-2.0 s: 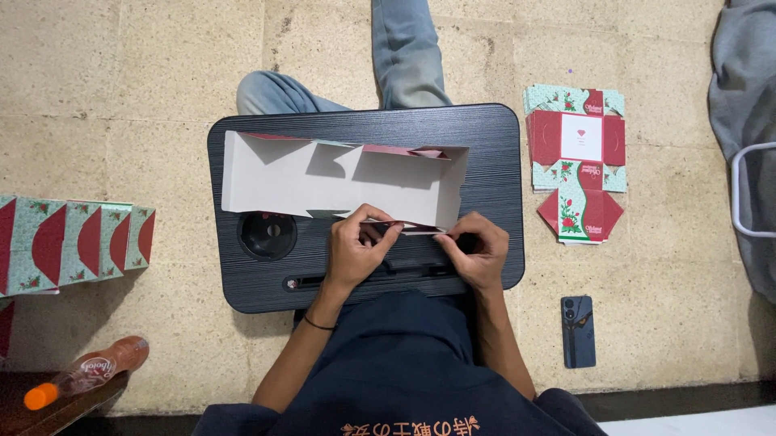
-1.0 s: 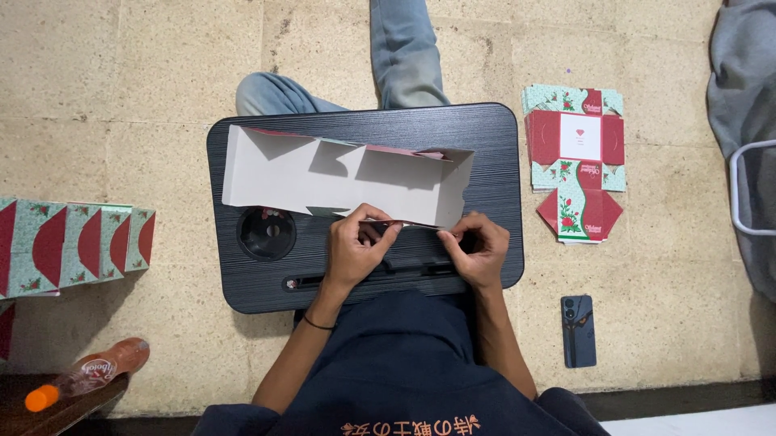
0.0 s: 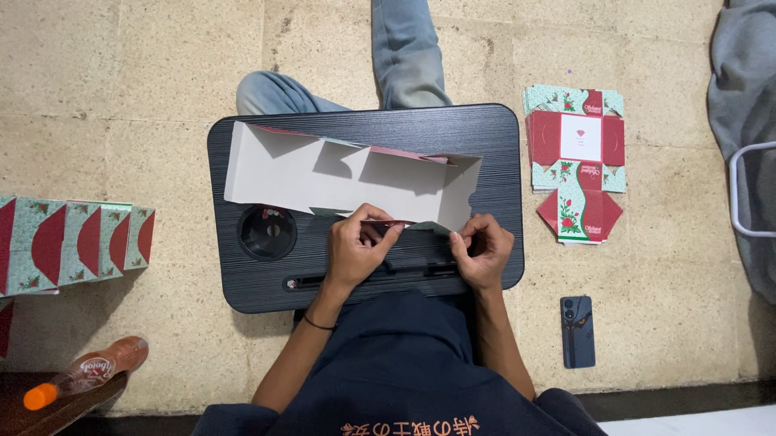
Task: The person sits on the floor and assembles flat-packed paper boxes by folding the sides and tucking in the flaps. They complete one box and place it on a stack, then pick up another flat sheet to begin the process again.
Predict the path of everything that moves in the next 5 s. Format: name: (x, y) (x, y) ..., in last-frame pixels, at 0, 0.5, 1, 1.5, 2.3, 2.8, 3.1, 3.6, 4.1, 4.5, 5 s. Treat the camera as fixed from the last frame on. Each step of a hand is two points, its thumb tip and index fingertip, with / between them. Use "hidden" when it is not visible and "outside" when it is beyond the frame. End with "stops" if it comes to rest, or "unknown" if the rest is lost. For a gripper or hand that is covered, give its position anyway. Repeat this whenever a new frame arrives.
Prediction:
left hand: (398, 227)/(388, 223) (397, 227)/(388, 224) (396, 228)/(389, 224) (389, 219)/(388, 224) (394, 222)/(394, 229) (391, 220)/(392, 228) (391, 222)/(392, 228) (394, 222)/(395, 228) (395, 223)/(394, 226) (398, 234)/(383, 196) (362, 251)/(364, 232)
right hand: (451, 229)/(461, 237) (454, 230)/(465, 240) (442, 228)/(453, 234) (437, 230)/(441, 230) (441, 222)/(445, 221) (452, 225)/(459, 224) (451, 225)/(455, 226) (447, 224)/(450, 227) (438, 226)/(438, 224) (446, 221)/(445, 226) (453, 217)/(453, 223)

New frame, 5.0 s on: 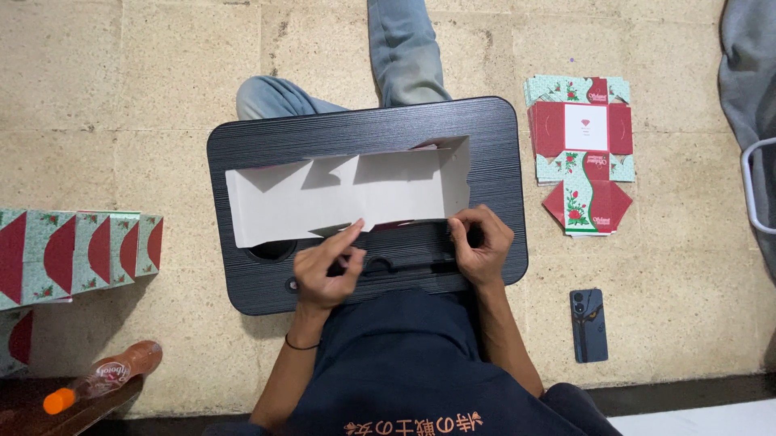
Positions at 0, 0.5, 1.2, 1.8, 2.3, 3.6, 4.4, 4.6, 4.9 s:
red and mint floral paper box: (358, 193) (360, 183) (352, 242) (360, 236) (390, 241) (408, 256) (344, 238) (361, 239) (365, 242)
left hand: (360, 251)/(361, 232) (334, 223)/(304, 197) (337, 253)/(321, 225) (376, 251)/(352, 218) (399, 271)/(391, 235) (407, 306)/(413, 252) (293, 241)/(299, 223) (311, 280)/(330, 232) (328, 248)/(323, 222)
right hand: (451, 214)/(451, 220) (453, 223)/(455, 227) (458, 250)/(464, 264) (426, 266)/(449, 270) (434, 258)/(445, 264) (440, 254)/(447, 257) (506, 251)/(498, 235) (481, 305)/(471, 244) (424, 315)/(402, 252)

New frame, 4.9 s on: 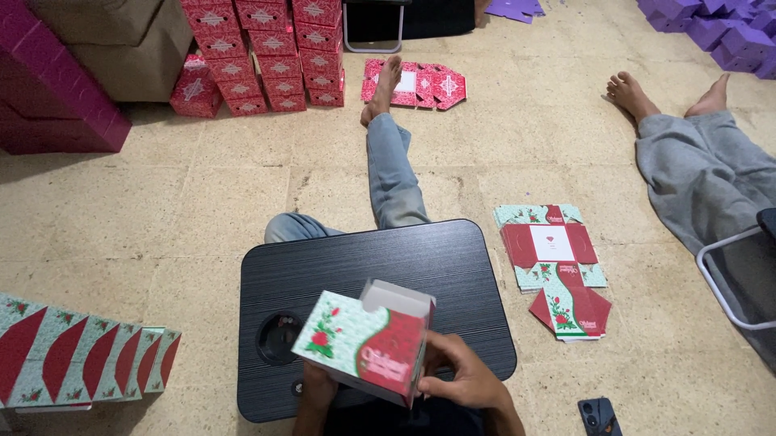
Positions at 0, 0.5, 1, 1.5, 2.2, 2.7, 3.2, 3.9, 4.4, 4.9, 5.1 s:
red and mint floral paper box: (367, 339) (399, 320) (406, 326) (406, 315) (404, 316) (412, 286) (415, 281) (429, 287) (425, 288) (414, 293) (414, 293)
left hand: (334, 354)/(329, 331) (332, 325)/(351, 325) (385, 371)/(377, 330) (378, 348)/(378, 342) (376, 351)/(384, 327) (388, 325)/(397, 313) (388, 314)/(406, 303) (401, 320)/(414, 311) (408, 321)/(415, 310) (415, 331)/(420, 297) (325, 299)/(331, 278)
right hand: (418, 386)/(398, 336) (436, 349)/(435, 345) (417, 371)/(419, 358) (417, 347)/(419, 334) (412, 343)/(426, 331) (430, 321)/(442, 312) (449, 328)/(447, 326) (319, 425)/(329, 414) (430, 339)/(373, 338) (457, 342)/(415, 342) (451, 357)/(426, 362)

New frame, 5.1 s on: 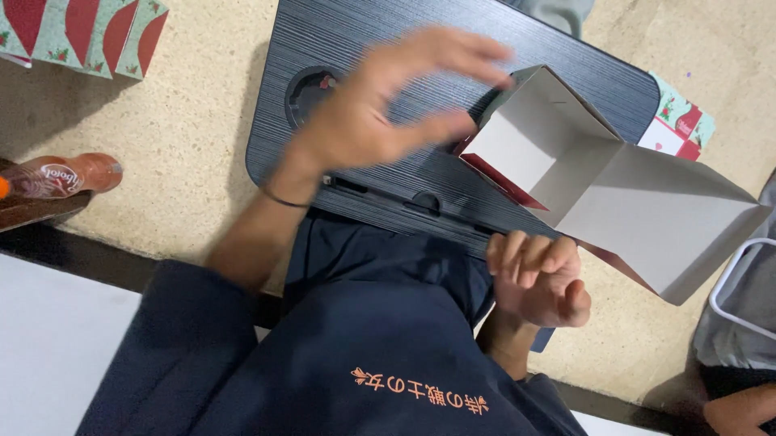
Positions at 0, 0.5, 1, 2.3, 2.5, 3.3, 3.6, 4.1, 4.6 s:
red and mint floral paper box: (584, 172) (584, 172) (584, 172) (551, 177) (552, 176) (555, 180) (567, 186) (597, 186) (603, 168)
left hand: (473, 120)/(503, 83) (309, 63)/(318, 43) (476, 183)/(482, 167) (233, 157)/(225, 171) (273, 198)/(262, 205) (187, 55)/(215, 44) (252, 83)/(260, 88) (453, 193)/(452, 176) (489, 217)/(502, 210)
right hand: (577, 287)/(544, 276) (578, 305)/(570, 286) (557, 271)/(554, 255) (506, 239)/(512, 224) (506, 238)/(508, 223) (503, 235)/(506, 225) (537, 267)/(539, 255) (560, 240)/(561, 225) (554, 223)/(554, 220)

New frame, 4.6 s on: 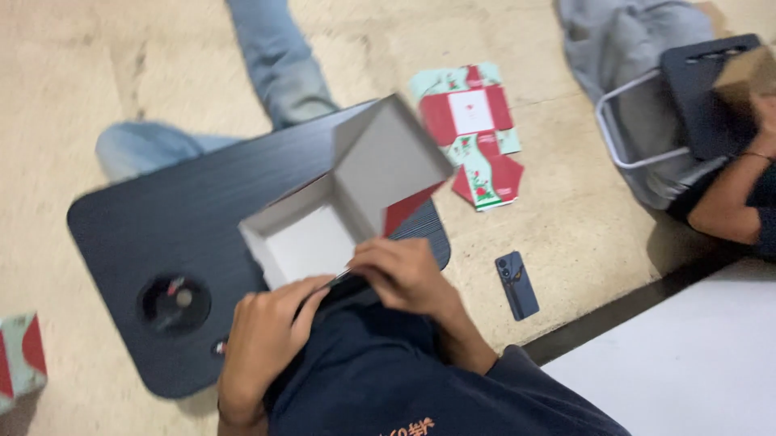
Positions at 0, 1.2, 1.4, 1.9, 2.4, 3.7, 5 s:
red and mint floral paper box: (337, 218) (348, 234) (343, 239) (352, 234) (359, 231) (344, 242) (351, 244)
left hand: (324, 295)/(333, 280) (295, 289)/(298, 280) (310, 291)/(311, 279) (313, 279)/(315, 268) (321, 276)/(327, 265) (310, 267)/(281, 258) (326, 269)/(290, 258)
right hand: (358, 266)/(352, 265) (341, 292)/(355, 255) (339, 291)/(360, 254) (358, 257)/(382, 233) (367, 253)/(362, 243) (360, 250)/(354, 252) (357, 264)/(360, 256)

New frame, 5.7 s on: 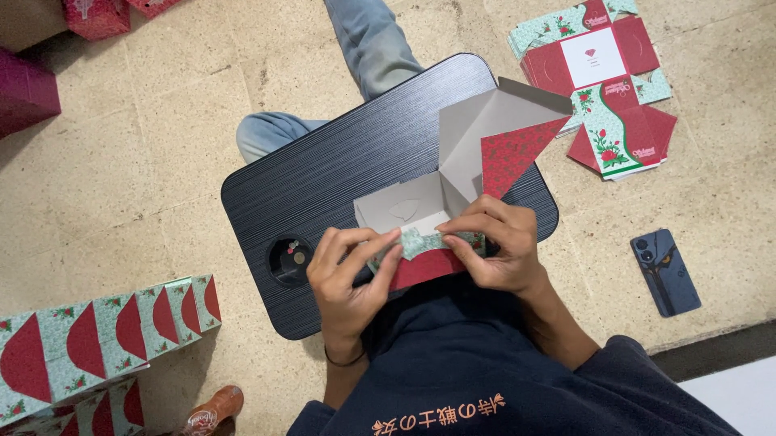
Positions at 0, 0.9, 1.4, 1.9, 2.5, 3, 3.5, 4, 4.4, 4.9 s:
red and mint floral paper box: (427, 208) (422, 158) (400, 174) (398, 180) (397, 186) (395, 186) (399, 190) (400, 201) stops
left hand: (398, 242)/(397, 230) (353, 230)/(352, 223) (379, 219)/(363, 197) (365, 213)/(355, 199) (353, 215)/(337, 179) (352, 215)/(332, 176) (351, 223)/(340, 187) (350, 212)/(342, 177) stops
right hand: (440, 231)/(436, 229) (454, 194)/(450, 189) (453, 196)/(457, 194) (445, 200)/(450, 188) (449, 195)/(450, 174) (444, 185)/(447, 168) (446, 186)/(450, 160) stops

